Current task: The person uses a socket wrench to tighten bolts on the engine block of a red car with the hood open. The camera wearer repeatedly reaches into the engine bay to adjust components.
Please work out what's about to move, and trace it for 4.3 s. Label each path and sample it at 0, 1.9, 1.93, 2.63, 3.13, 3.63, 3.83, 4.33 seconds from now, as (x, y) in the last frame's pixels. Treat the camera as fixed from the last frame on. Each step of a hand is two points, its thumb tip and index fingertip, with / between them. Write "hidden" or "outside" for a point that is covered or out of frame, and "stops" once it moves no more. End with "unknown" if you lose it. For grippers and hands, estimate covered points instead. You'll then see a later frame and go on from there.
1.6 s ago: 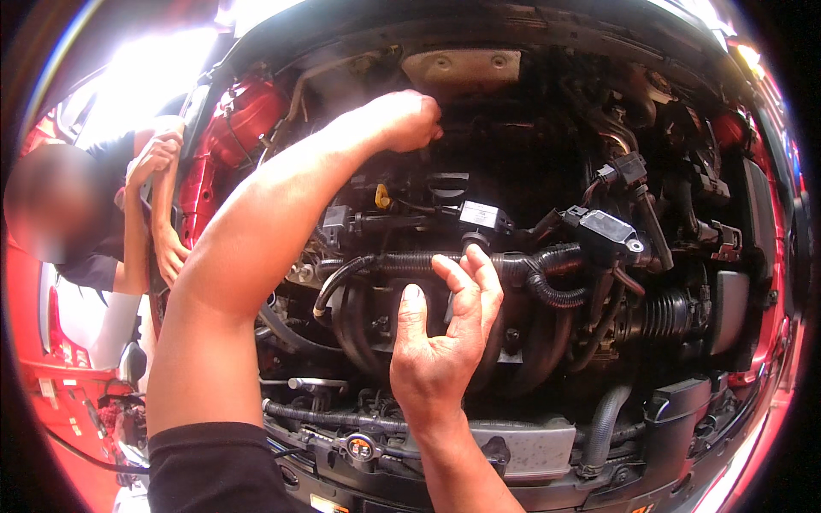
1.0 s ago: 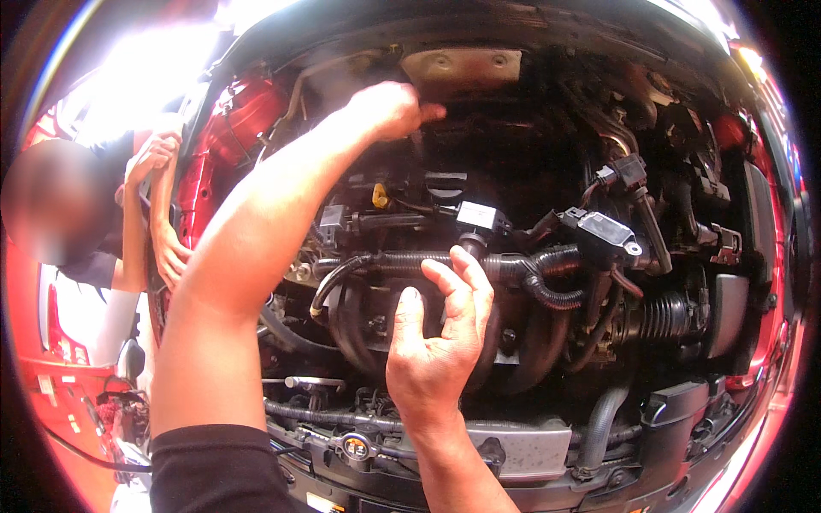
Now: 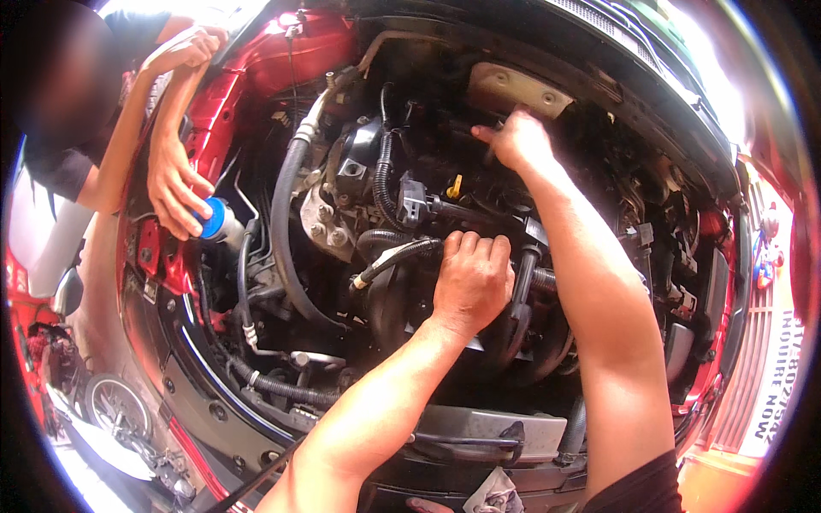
right hand: (476, 132)/(512, 120) (477, 147)/(482, 125) (480, 147)/(484, 125) (483, 146)/(488, 127) (485, 143)/(490, 123) (490, 150)/(483, 133) (486, 156)/(494, 149) (476, 150)/(488, 144)

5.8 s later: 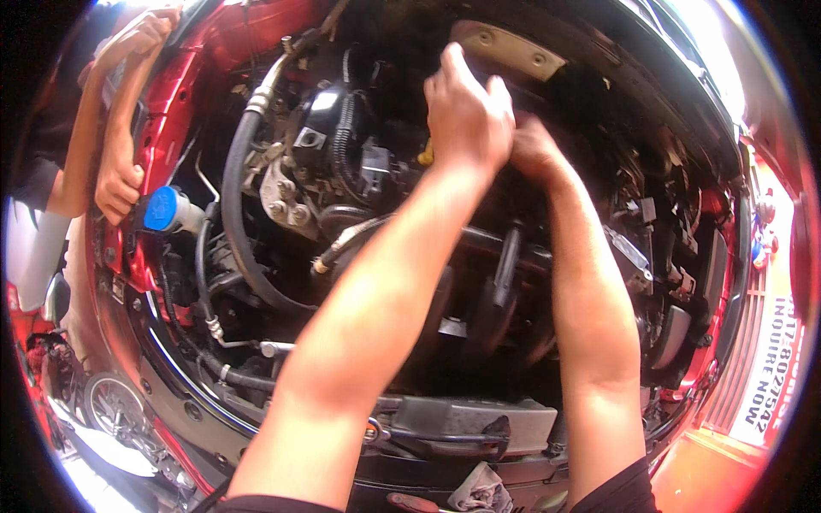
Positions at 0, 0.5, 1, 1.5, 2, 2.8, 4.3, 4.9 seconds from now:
left hand: (500, 87)/(480, 63) (478, 73)/(467, 72) (460, 39)/(458, 32) (455, 40)/(449, 25) (440, 66)/(449, 42) (448, 46)/(444, 46) (464, 62)/(460, 45) (452, 39)/(452, 42)
right hand: (494, 136)/(488, 129) (433, 304)/(482, 250) (457, 297)/(482, 280) (460, 293)/(482, 278) (463, 290)/(485, 277) stops

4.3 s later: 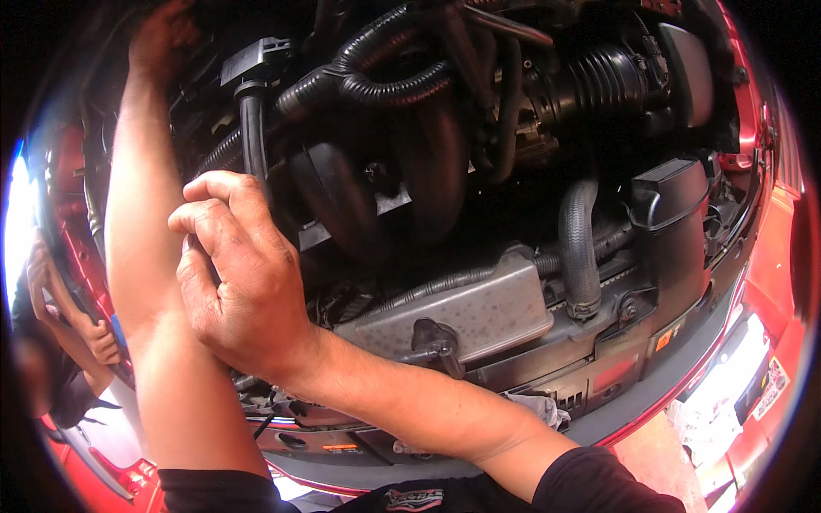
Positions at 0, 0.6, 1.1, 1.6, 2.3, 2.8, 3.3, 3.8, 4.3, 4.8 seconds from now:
ratchet wrench with red handle: (413, 449) (413, 449) (413, 449) (413, 449) (413, 449) (413, 449) (413, 449) (413, 449) (441, 477) (445, 454)
left hand: (174, 14)/(166, 8) (159, 12)/(170, 7) (165, 12)/(168, 8) (167, 14)/(161, 14) (172, 10)/(173, 3) (168, 14)/(160, 12) (154, 14)/(156, 15) (192, 20)/(191, 23) (412, 427)/(414, 419) (447, 471)/(444, 440)
right hand: (199, 244)/(186, 221) (189, 252)/(177, 229) (198, 238)/(187, 216) (190, 245)/(178, 221) (197, 240)/(184, 216) (200, 240)/(184, 217) (195, 243)/(179, 224) (206, 234)/(189, 217) (236, 262)/(242, 232) (297, 152)/(301, 122)

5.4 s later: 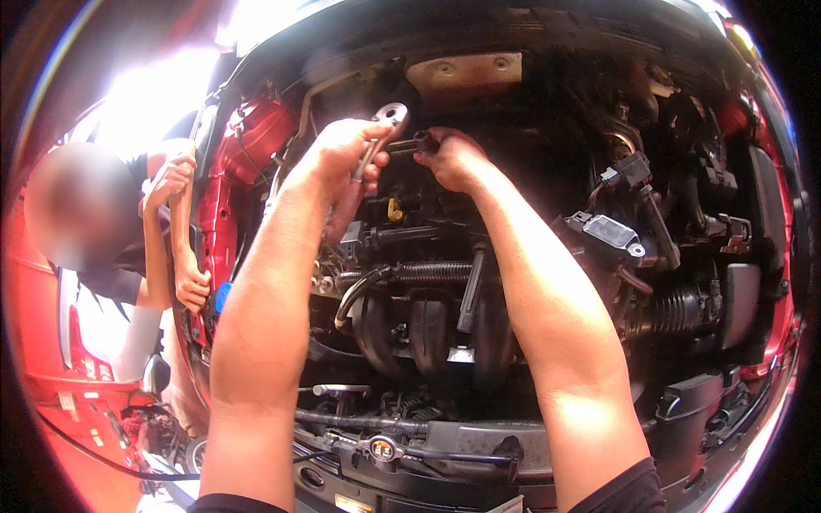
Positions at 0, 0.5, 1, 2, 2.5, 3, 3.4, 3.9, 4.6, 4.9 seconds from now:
ratchet wrench with red handle: (362, 171) (373, 150) (390, 173) (399, 173) (388, 129) (405, 113) (409, 185) (375, 169) (440, 175) (423, 131)
left hand: (389, 127)/(393, 138) (407, 137)/(401, 147) (409, 122)/(417, 152) (406, 122)/(414, 140) (378, 136)/(392, 106) (404, 115)/(417, 105) (419, 154)/(404, 150) (427, 147)/(413, 140) (430, 156)/(412, 161) (409, 134)/(421, 111)
right hand: (417, 158)/(430, 138) (418, 155)/(430, 137) (419, 158)/(423, 147) (421, 159)/(427, 146) (418, 163)/(423, 146) (416, 160)/(423, 153) (421, 159)/(422, 145) (429, 165)/(433, 147) (424, 164)/(423, 141) (423, 158)/(426, 141)

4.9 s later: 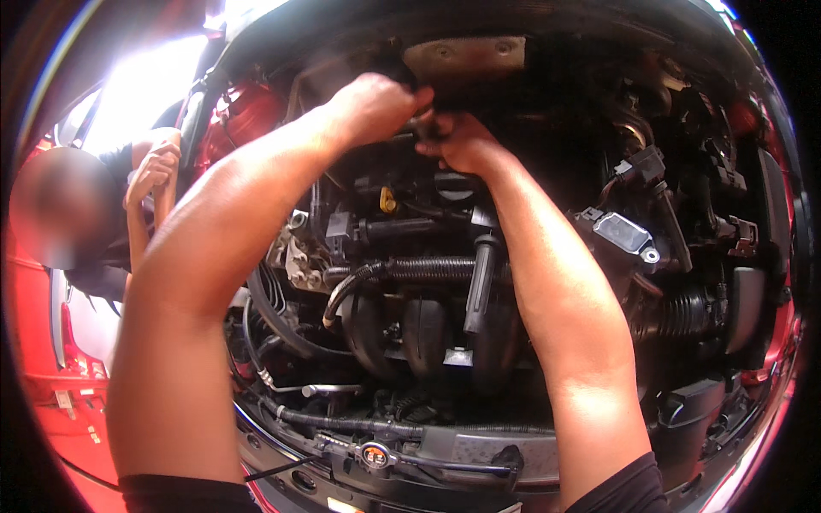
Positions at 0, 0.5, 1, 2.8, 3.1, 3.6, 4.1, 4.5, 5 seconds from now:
ratchet wrench with red handle: (418, 113) (431, 139) (443, 165) hidden hidden hidden (390, 174) (418, 168) (453, 162)
left hand: (403, 117)/(416, 93) (416, 131)/(416, 114) (421, 141)/(401, 141) (413, 125)/(418, 111) (411, 123)/(414, 109) (432, 125)/(422, 115) (428, 133)/(419, 137) (411, 134)/(411, 121) (412, 137)/(396, 137)

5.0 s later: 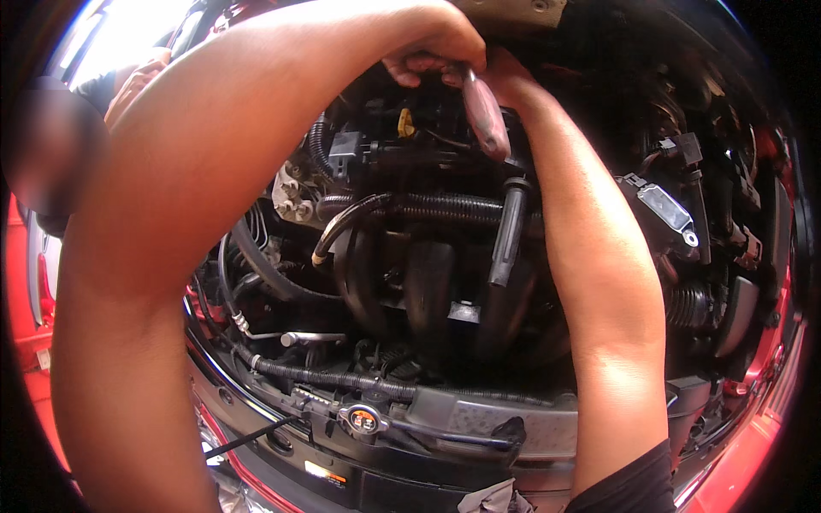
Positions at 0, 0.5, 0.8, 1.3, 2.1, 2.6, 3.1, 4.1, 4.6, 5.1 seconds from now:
ratchet wrench with red handle: (478, 103) (436, 109) (410, 42) (451, 29) (398, 54) (468, 33) (472, 45) (440, 50) (425, 53) (400, 35)
metal socket extension bar: hidden hidden (455, 65) (453, 62) (462, 67) (473, 69) hidden hidden (455, 64) (456, 63)
left hand: (438, 69)/(419, 67) (452, 82)/(446, 73) (392, 34)/outside (487, 25)/(480, 18) (331, 87)/(376, 37) (444, 11)/(444, 10) (546, 132)/(539, 124) (614, 81)/(586, 66) (365, 101)/(410, 68) outside
right hand: (441, 84)/(447, 69) (452, 86)/(460, 72) (440, 82)/(446, 73) (437, 84)/(447, 77) (446, 83)/(457, 71) (443, 85)/(454, 75) (452, 80)/(458, 57) (455, 76)/(460, 56) (444, 83)/(454, 62) (441, 78)/(451, 68)

